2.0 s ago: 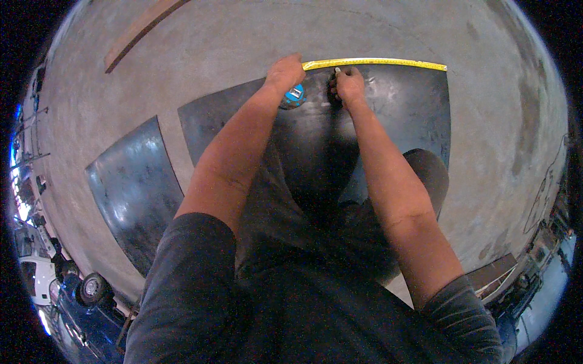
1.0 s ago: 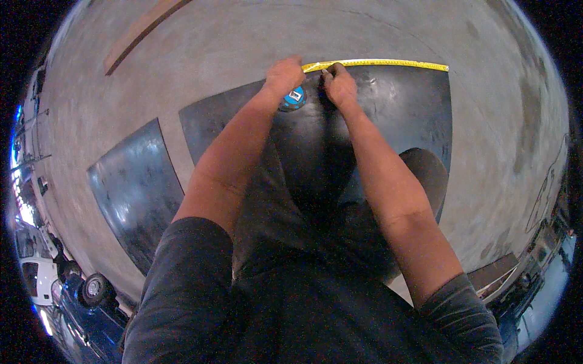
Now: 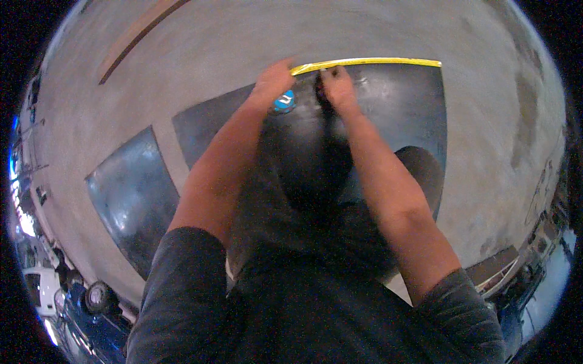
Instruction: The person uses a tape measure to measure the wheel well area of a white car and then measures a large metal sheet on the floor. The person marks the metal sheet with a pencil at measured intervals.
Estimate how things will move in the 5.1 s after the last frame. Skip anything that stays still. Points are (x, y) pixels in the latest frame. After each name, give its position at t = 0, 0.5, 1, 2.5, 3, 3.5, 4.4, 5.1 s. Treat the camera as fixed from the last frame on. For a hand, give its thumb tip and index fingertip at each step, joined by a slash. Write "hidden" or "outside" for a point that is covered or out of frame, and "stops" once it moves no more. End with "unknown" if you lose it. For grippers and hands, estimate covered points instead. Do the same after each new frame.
blue tape measure with yellow blade: (284, 101) (282, 101) (285, 101) (284, 101) (292, 87) (225, 129) (228, 127) (236, 124)
small white chalk marker: (323, 71) (317, 74) (317, 73) (313, 74) hidden hidden (319, 70) (390, 86)
left hand: (287, 75)/(286, 66) (286, 74)/(285, 69) (287, 75)/(287, 67) (286, 74)/(286, 69) (285, 63)/(283, 61) (223, 101)/(221, 100) (222, 101)/(218, 99) (228, 101)/(225, 97)
right hand: (318, 70)/(327, 71) (316, 73)/(325, 73) (315, 73)/(323, 71) (313, 75)/(321, 73) (318, 74)/(321, 64) (319, 73)/(323, 72) (322, 69)/(324, 65) (347, 118)/(348, 112)

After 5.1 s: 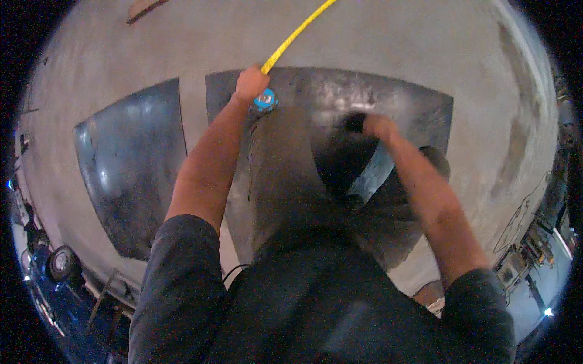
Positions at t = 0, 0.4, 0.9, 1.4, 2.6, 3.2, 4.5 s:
blue tape measure with yellow blade: (264, 100) (253, 95) (255, 81) (253, 73) (281, 163) (226, 180) (216, 299)
small white chalk marker: (422, 101) (475, 137) hidden hidden hidden hidden hidden
left hand: (263, 76)/(260, 72) (254, 71)/(250, 68) (257, 63)/(253, 61) (254, 55)/(250, 52) (299, 141)/(296, 139) (241, 158)/(237, 147) (225, 285)/(219, 277)
right hand: (370, 118)/(370, 114) (474, 150)/(471, 138) (421, 292)/(428, 285) (394, 326)/(400, 323) (343, 343)/(345, 340) (361, 260)/(360, 259) (346, 237)/(346, 239)

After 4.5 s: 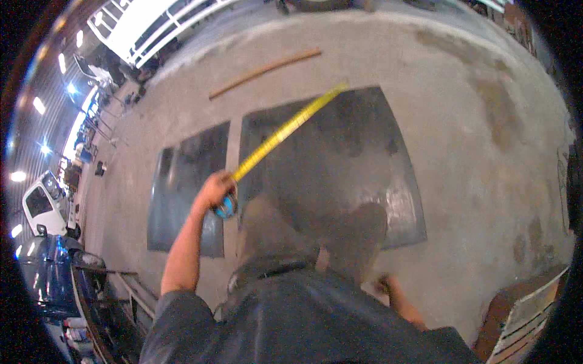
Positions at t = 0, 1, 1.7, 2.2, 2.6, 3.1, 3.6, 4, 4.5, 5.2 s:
blue tape measure with yellow blade: (225, 207) (301, 218) (298, 232) (310, 245) (313, 246) (313, 248) (315, 249) (315, 249) (316, 250) (328, 221)
small white chalk marker: hidden hidden hidden hidden (350, 238) (342, 231) (338, 229) (339, 229) (339, 229) hidden
left hand: (239, 180)/(238, 180) (322, 207)/(320, 208) (320, 223)/(320, 223) (323, 232)/(320, 231) (323, 231)/(318, 231) (323, 231)/(318, 232) (322, 231)/(318, 232) (323, 232)/(319, 231) (323, 232)/(319, 232) (327, 202)/(323, 203)
right hand: (381, 281)/(382, 284) (384, 267)/(390, 271) (387, 261)/(394, 265) (396, 264)/(402, 271) (352, 241)/(355, 245) (342, 233)/(346, 234) stops

